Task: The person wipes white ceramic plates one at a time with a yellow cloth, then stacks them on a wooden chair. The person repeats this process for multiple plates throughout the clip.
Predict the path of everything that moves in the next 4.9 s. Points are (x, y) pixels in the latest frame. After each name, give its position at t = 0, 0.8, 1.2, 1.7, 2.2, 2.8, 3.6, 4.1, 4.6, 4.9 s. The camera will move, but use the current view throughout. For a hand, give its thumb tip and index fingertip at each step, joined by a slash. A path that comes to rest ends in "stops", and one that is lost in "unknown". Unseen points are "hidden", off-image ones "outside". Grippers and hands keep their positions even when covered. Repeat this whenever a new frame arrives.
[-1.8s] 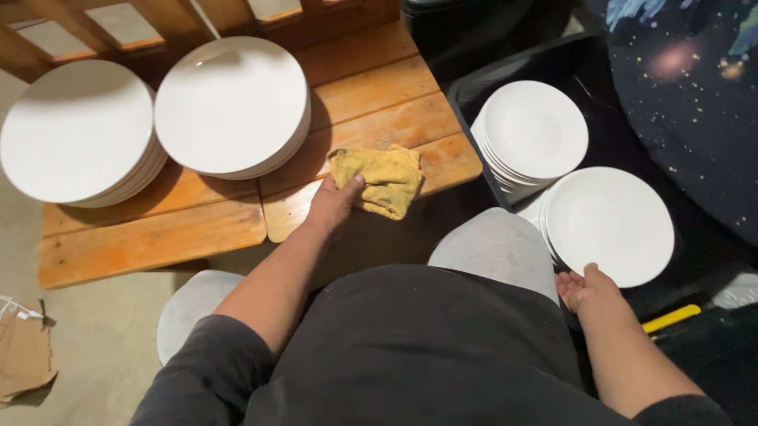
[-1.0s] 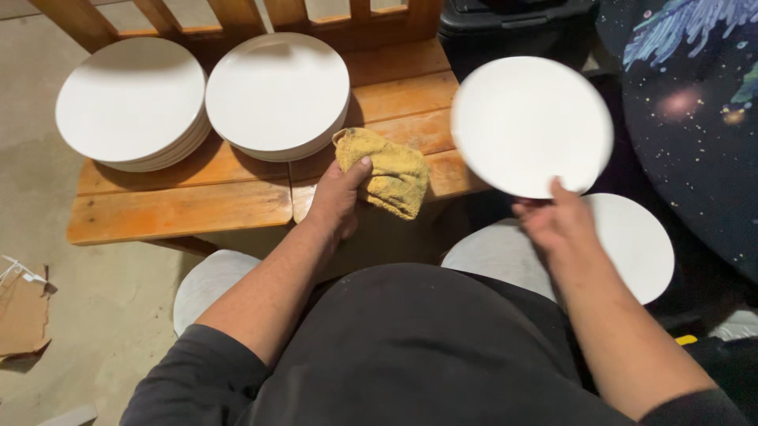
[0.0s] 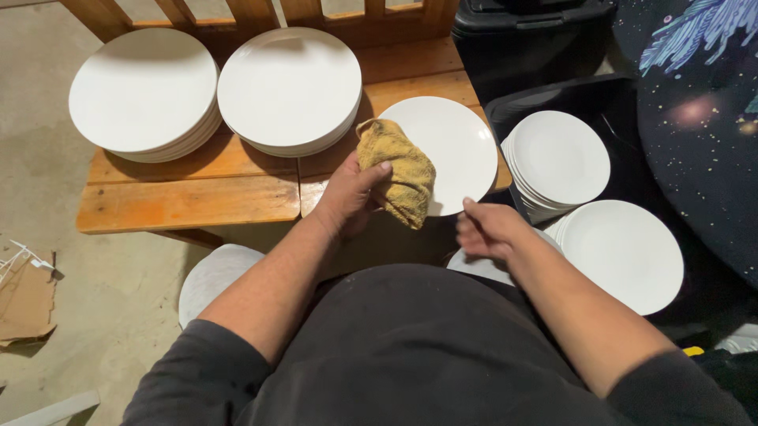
yellow cloth: (398, 170) (440, 152) (436, 115) (401, 143) (402, 157) (474, 148) (459, 168) (429, 124) (430, 183) (450, 147)
white ceramic plate: (434, 156) (437, 153) (443, 155) (445, 151) (443, 148) (440, 154) (437, 153) (441, 154) (443, 152) (448, 161)
left hand: (389, 166)/(391, 149) (396, 205)/(383, 141) (409, 219)/(368, 144) (408, 220)/(371, 146) (399, 213)/(371, 143) (407, 221)/(371, 141) (407, 218)/(371, 141) (410, 220)/(371, 143) (408, 221)/(388, 147) (408, 226)/(396, 157)
right hand: (465, 201)/(461, 220) (447, 198)/(458, 150) (403, 160)/(424, 103) (396, 183)/(391, 140) (396, 199)/(391, 156) (460, 188)/(462, 143) (508, 133)/(495, 132) (425, 163)/(422, 117) (431, 216)/(421, 178) (438, 175)/(445, 135)

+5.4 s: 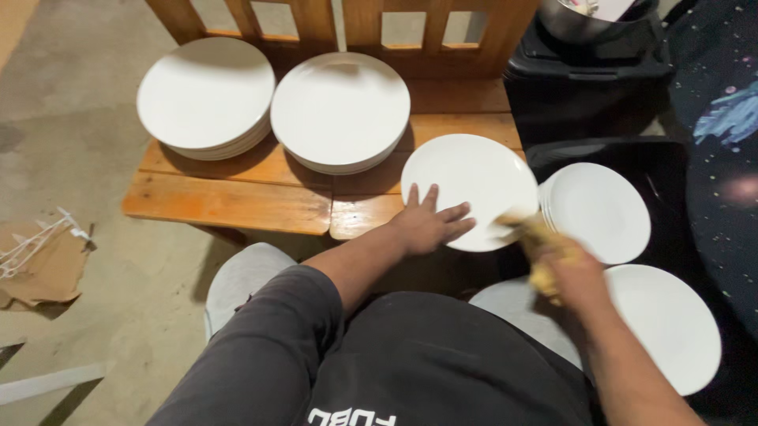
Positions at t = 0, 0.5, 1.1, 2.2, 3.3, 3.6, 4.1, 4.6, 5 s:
yellow cloth: (542, 251) (541, 181) (467, 197) hidden (474, 215) (462, 229) (455, 231) stops
white ceramic plate: (469, 192) (504, 163) (468, 173) (551, 171) (364, 141) (229, 92) (210, 106) (210, 108) (213, 96)
left hand: (447, 230)/(476, 218) (494, 195)/(501, 176) (451, 212)/(463, 194) (487, 287)/(536, 241) (287, 183)/(301, 168) (196, 142)/(205, 143) (183, 146)/(185, 141) (181, 148)/(185, 141) (182, 135)/(172, 135)
right hand: (539, 249)/(544, 233) (523, 219)/(527, 187) (492, 248)/(490, 191) (481, 232)/(494, 196) (486, 199)/(462, 201) (473, 210)/(453, 212) (463, 214)/(446, 218) stops

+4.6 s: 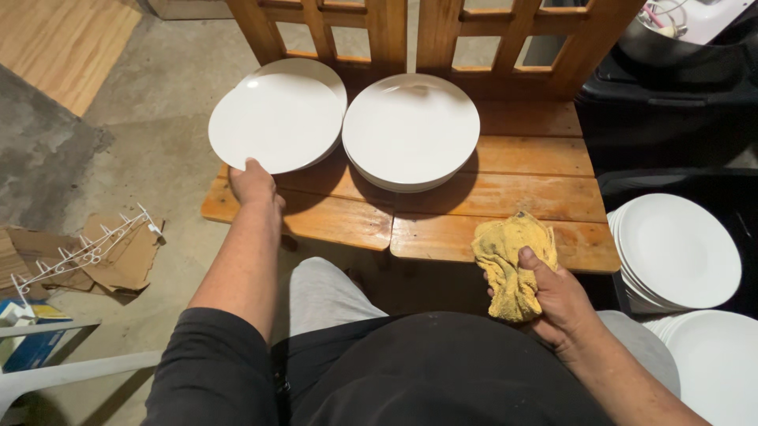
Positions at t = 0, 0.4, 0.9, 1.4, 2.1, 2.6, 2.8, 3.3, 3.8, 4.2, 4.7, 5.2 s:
yellow cloth: (514, 264) (511, 265) (508, 266) (520, 267) (477, 232) (478, 234) (478, 235) (477, 237) (478, 240) (471, 236) (472, 244) (492, 238)
white ceramic plate: (680, 251) (680, 251) (680, 251) (680, 251) (680, 251) (674, 247) (674, 247) (677, 258) (703, 222) (571, 211) (534, 223) (545, 226)
left hand: (250, 161)/(253, 154) (250, 148)/(241, 147) (258, 147)/(232, 153) (507, 243)/(500, 241) (477, 227)/(471, 218) (471, 227)/(463, 217) (469, 227)/(461, 219) (467, 231)/(462, 222) (468, 234)/(461, 227) (461, 227)/(462, 213) (466, 236)/(465, 219) (485, 230)/(489, 215)
right hand: (526, 246)/(503, 245) (522, 247)/(500, 249) (521, 248)/(498, 249) (556, 241)/(510, 238) (647, 269)/(642, 257) (663, 281)/(628, 294) (663, 283)/(630, 292) (667, 296)/(651, 290) (690, 280)/(677, 273) (594, 266)/(582, 261) (552, 274)/(540, 277) (571, 274)/(551, 273)

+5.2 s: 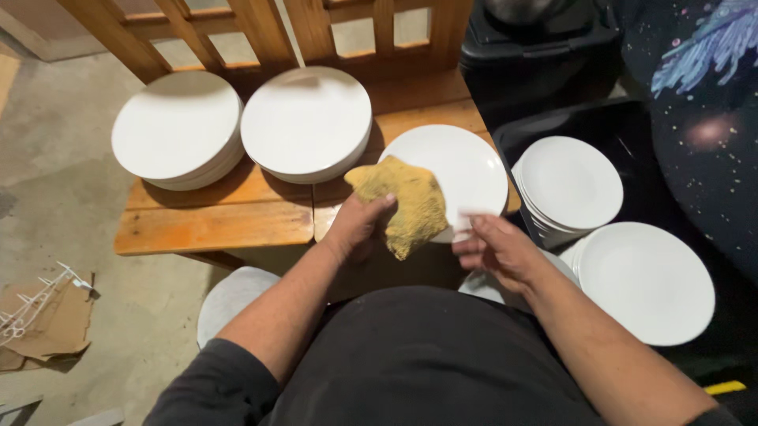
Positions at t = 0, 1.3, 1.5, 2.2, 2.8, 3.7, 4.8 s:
yellow cloth: (403, 204) (416, 143) (396, 189) (450, 201) (403, 185) (413, 188) (516, 223)
left hand: (392, 198)/(397, 184) (410, 248)/(368, 180) (407, 245)/(369, 180) (407, 240)/(373, 176) (406, 242)/(366, 173) (405, 244)/(369, 175) (412, 226)/(439, 201)
right hand: (477, 220)/(464, 223) (399, 173)/(404, 136) (387, 233)/(386, 189) (452, 241)/(440, 202) (393, 227)/(389, 190) (400, 229)/(397, 190) (559, 208)/(520, 195)

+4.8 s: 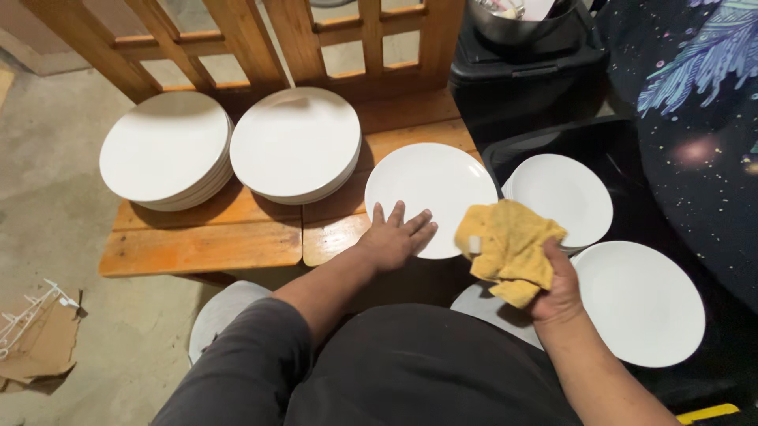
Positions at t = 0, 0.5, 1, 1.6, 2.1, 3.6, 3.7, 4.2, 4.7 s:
yellow cloth: (509, 248) (511, 214) (472, 167) (458, 193) (488, 173) (524, 284) (519, 283) (484, 230) (454, 263)
white ceramic plate: (431, 200) (436, 167) (436, 211) (432, 203) (439, 209) (460, 191) (445, 196) (365, 179) (258, 153)
left hand: (406, 250)/(433, 224) (427, 188)/(428, 180) (407, 225)/(420, 212) (400, 221)/(414, 203) (415, 246)/(425, 224) (381, 225)/(365, 172) (362, 212)/(340, 174) (303, 217)/(302, 188) (226, 193)/(220, 176)
right hand: (551, 235)/(513, 220) (504, 223)/(514, 194) (464, 186)/(479, 134) (447, 253)/(456, 192) (473, 182)/(473, 155) (520, 225)/(499, 202) (509, 225)/(485, 205) (492, 207)/(479, 204) (460, 247)/(445, 246)

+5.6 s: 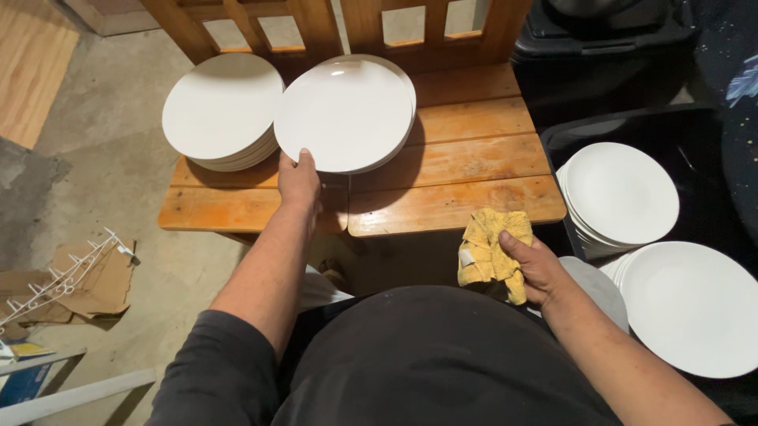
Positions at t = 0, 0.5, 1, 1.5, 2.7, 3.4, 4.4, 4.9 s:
yellow cloth: (494, 252) (495, 253) (496, 248) (483, 240) (469, 218) (480, 222) (440, 213) (439, 213)
white ceramic plate: (343, 116) (346, 107) (351, 102) stops
left hand: (304, 145)/(297, 136) (314, 145)/(297, 134) (327, 163)/(297, 150) (461, 221)/(456, 194) (452, 229)/(460, 207) (469, 222)/(469, 207) (428, 207)/(426, 201) (425, 210)/(421, 204)
right hand: (503, 234)/(486, 228) (504, 234)/(486, 229) (507, 230)/(488, 225) (499, 227)/(471, 220) (499, 222)/(486, 208) (522, 207)/(528, 180) (613, 229)/(587, 243) (612, 244)/(598, 245)

